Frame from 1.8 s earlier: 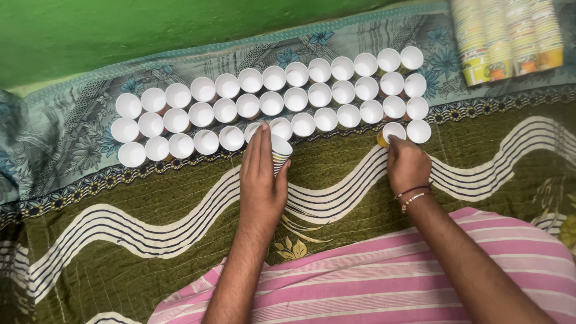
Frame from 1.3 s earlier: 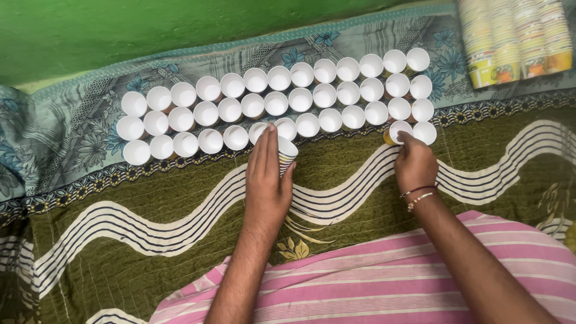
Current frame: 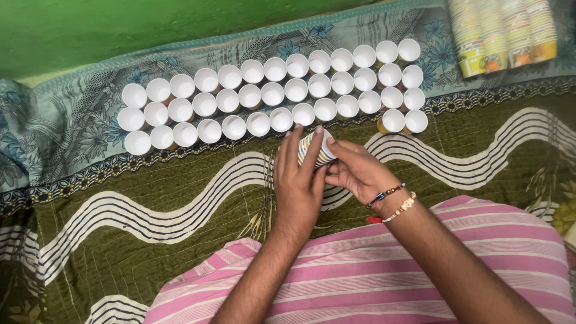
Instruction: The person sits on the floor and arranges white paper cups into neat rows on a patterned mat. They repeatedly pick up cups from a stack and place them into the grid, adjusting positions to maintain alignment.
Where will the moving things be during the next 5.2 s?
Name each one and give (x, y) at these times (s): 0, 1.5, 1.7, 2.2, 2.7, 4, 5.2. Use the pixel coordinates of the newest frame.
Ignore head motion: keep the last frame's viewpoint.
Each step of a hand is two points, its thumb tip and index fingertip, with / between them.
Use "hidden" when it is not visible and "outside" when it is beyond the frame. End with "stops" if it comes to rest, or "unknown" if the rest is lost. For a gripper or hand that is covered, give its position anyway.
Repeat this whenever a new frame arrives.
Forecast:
stack of paper cups: (315, 148) (293, 144) (293, 143) (293, 142) (293, 142) (299, 147) (307, 148)
white paper cup: hidden (367, 132) (370, 143) (373, 130) (373, 125) (363, 129) (363, 129)
left hand: (324, 168)/(320, 129) (297, 158)/(288, 121) (297, 157)/(288, 120) (296, 158)/(289, 120) (296, 157)/(289, 120) (301, 162)/(294, 123) (308, 164)/(301, 128)
right hand: (330, 140)/(322, 149) (366, 143)/(366, 135) (368, 158)/(366, 148) (371, 143)/(368, 135) (370, 137)/(368, 129) (305, 155)/(301, 143) (319, 157)/(310, 150)

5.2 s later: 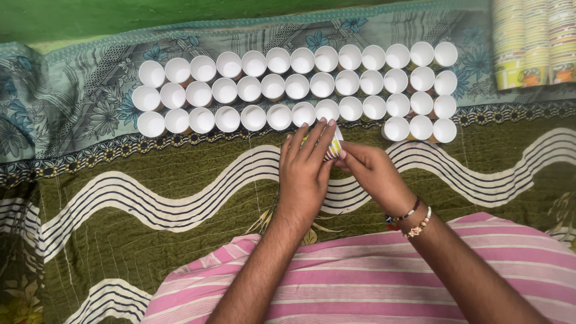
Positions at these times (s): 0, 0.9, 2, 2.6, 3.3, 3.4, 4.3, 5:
stack of paper cups: (332, 144) (317, 145) (317, 144) (325, 147) (309, 143) (309, 143) (312, 144) (314, 147)
white paper cup: hidden hidden hidden hidden (359, 136) (351, 144) (344, 137) (340, 134)
left hand: (332, 160)/(332, 122) (322, 156)/(316, 119) (324, 157)/(312, 118) (325, 162)/(321, 123) (316, 155)/(302, 117) (316, 154)/(303, 117) (320, 157)/(307, 120) (320, 159)/(308, 123)
right hand: (342, 154)/(332, 146) (366, 157)/(361, 149) (376, 145)/(375, 134) (332, 157)/(328, 145) (357, 155)/(355, 142) (352, 163)/(349, 150) (347, 155)/(340, 145) (349, 152)/(347, 143)

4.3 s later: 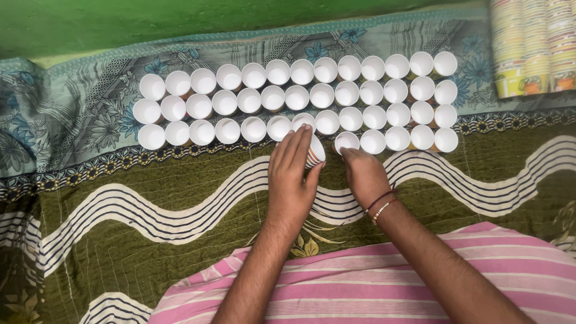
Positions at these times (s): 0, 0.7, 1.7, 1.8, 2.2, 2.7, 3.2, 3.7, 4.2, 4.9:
stack of paper cups: (314, 152) (316, 154) (341, 174) (348, 173) (351, 171) (342, 179) (381, 164) (388, 161) (379, 162) (375, 163)
white paper cup: (347, 144) (342, 142) (333, 153) stops
white paper cup: hidden hidden hidden hidden hidden hidden (280, 159) (280, 146) (286, 143) (288, 138)
left hand: (323, 164)/(308, 128) (322, 167)/(310, 131) (353, 185)/(323, 150) (357, 192)/(329, 153) (354, 182)/(337, 146) (345, 185)/(336, 154) (281, 167)/(275, 139) (282, 162)/(276, 139) (287, 164)/(278, 146) (292, 161)/(280, 139)
right hand: (349, 160)/(342, 151) (352, 158)/(349, 148) (345, 175)/(334, 161) (350, 180)/(341, 159) (353, 185)/(357, 150) (347, 194)/(345, 158) (369, 174)/(384, 144) (377, 172)/(391, 143) (370, 173)/(383, 144) (365, 176)/(377, 144)

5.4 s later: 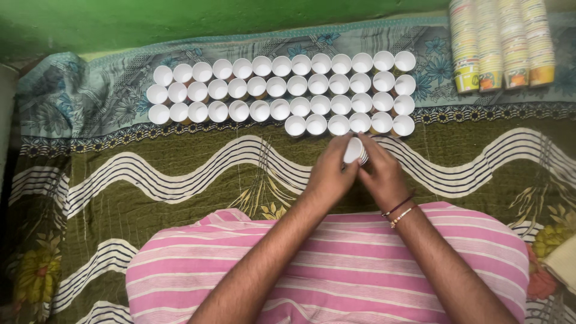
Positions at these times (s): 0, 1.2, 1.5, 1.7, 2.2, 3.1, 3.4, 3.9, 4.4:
stack of paper cups: (356, 151) (377, 146) (378, 143) (380, 140) (375, 139) (354, 145) (345, 152) (339, 155) (375, 144)
white paper cup: hidden (270, 136) (275, 132) (272, 131) (274, 130) stops
left hand: (357, 162)/(350, 135) (272, 148)/(265, 122) (277, 143)/(273, 118) (277, 146)/(271, 120) (278, 155)/(268, 135) (349, 155)/(344, 132) (352, 156)/(343, 129) (342, 165)/(332, 140) (271, 152)/(268, 126)
right hand: (356, 165)/(360, 134) (369, 159)/(382, 127) (371, 155)/(383, 122) (371, 154)/(383, 121) (367, 153)/(378, 120) (352, 161)/(360, 128) (351, 169)/(352, 135) (343, 172)/(342, 137) (367, 156)/(382, 126)

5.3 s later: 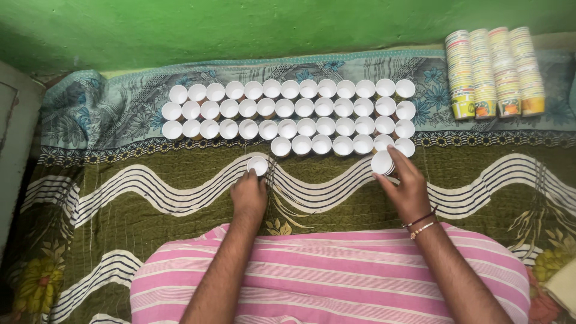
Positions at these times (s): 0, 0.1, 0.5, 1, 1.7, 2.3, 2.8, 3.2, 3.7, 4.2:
stack of paper cups: (383, 163) (387, 159) (393, 159) (388, 161) (354, 177) (351, 177) (397, 163) (397, 161) (398, 159) (388, 167)
white paper cup: (257, 166) (258, 161) (259, 149) stops
white paper cup: hidden hidden hidden hidden hidden hidden (262, 162) (235, 153) (238, 149) (241, 148)
left hand: (264, 181)/(253, 171) (263, 177)/(254, 167) (263, 163)/(257, 157) (264, 167)/(256, 149) (361, 187)/(351, 157) (353, 180)/(345, 155) (266, 169)/(254, 146) (235, 163)/(231, 137) (244, 165)/(238, 141) (249, 172)/(237, 151)
right hand: (375, 175)/(388, 146) (378, 171)/(391, 142) (384, 171)/(399, 141) (379, 173)/(393, 143) (361, 191)/(360, 159) (354, 194)/(353, 162) (389, 174)/(404, 146) (389, 173)/(404, 145) (389, 171)/(405, 143) (381, 180)/(394, 149)

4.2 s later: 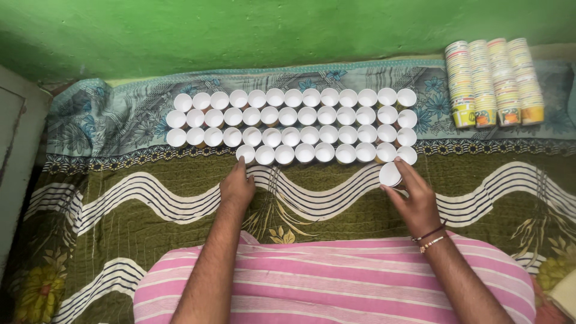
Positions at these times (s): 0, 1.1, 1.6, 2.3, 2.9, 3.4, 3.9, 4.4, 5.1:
stack of paper cups: (391, 175) (349, 190) (346, 187) (398, 172) (380, 175) (380, 174) (372, 180) (363, 180) (350, 189)
white paper cup: hidden hidden hidden (248, 173) (223, 162) (223, 162) (224, 158) stops
left hand: (252, 178)/(241, 157) (352, 195)/(345, 169) (349, 193)/(344, 169) (253, 176)/(242, 156) (228, 170)/(214, 144) (235, 187)/(218, 165) (242, 185)/(220, 162) (273, 181)/(256, 159) (355, 201)/(343, 170)
right hand: (383, 187)/(396, 157) (350, 211)/(351, 174) (349, 208)/(349, 173) (388, 182)/(404, 158) (373, 186)/(388, 159) (371, 185)/(387, 158) (364, 193)/(380, 165) (355, 193)/(371, 165) (354, 207)/(359, 173)

